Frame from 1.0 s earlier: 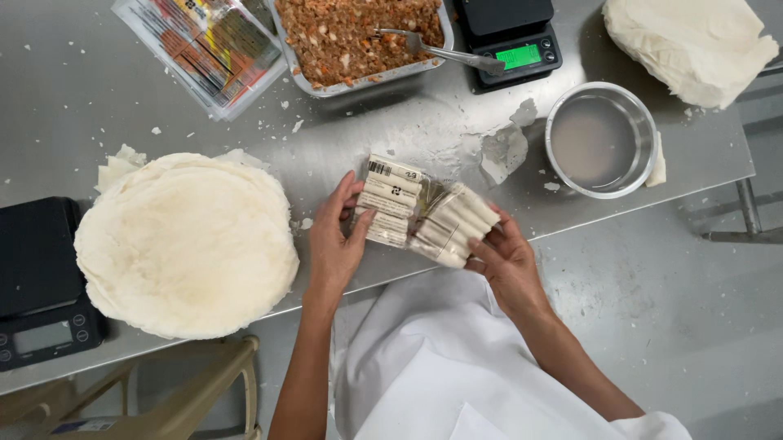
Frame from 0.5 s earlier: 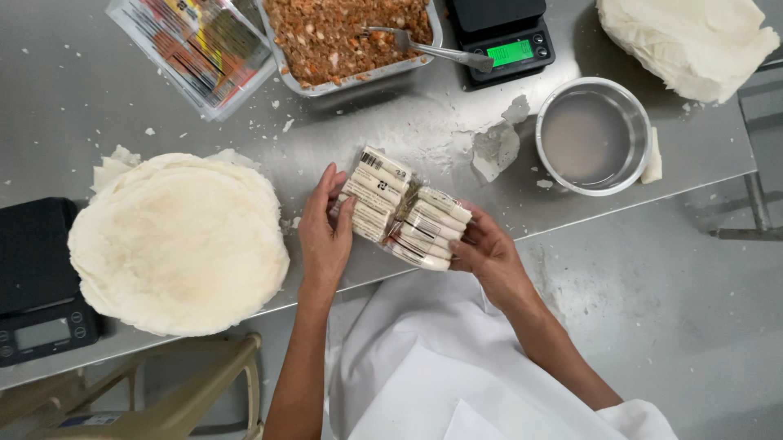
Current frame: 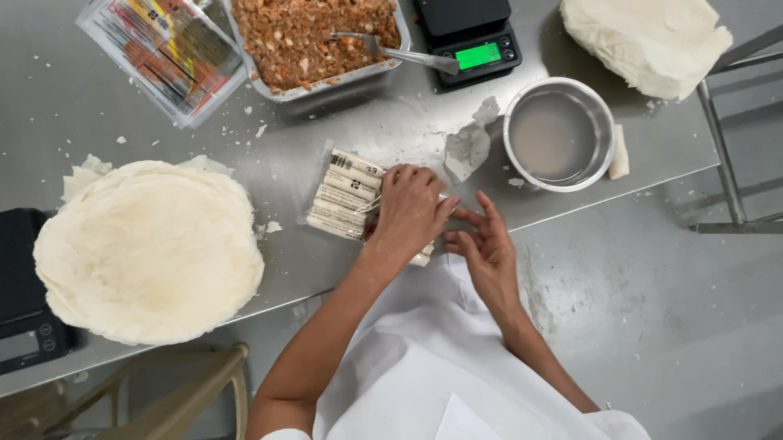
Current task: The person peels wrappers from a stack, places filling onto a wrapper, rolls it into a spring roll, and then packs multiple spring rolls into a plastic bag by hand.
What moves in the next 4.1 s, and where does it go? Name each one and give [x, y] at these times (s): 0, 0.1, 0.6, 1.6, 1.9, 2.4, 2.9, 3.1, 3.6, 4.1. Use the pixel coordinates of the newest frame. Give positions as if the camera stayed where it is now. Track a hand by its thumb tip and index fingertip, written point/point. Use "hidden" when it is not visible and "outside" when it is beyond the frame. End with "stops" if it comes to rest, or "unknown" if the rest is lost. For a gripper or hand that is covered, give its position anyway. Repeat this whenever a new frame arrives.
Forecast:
clear plastic bag of spring rolls: [371, 210] [373, 210] [369, 212] [362, 213] [363, 214] [363, 211] [367, 207] [362, 218] [369, 221] [369, 182]
left hand: [457, 200]/[446, 187] [457, 196]/[444, 197] [407, 289]/[383, 286] [402, 279]/[400, 289] [413, 280]/[410, 289] [404, 281]/[404, 293] [415, 280]/[410, 282] [438, 198]/[447, 178] [409, 193]/[381, 143] [336, 160]/[328, 147]
right hand: [461, 233]/[483, 193] [461, 231]/[480, 190] [425, 259]/[428, 208] [412, 260]/[404, 192] [408, 262]/[404, 192] [412, 240]/[408, 178] [451, 231]/[452, 214] [422, 269]/[414, 250] [445, 241]/[421, 236] [436, 201]/[432, 193]

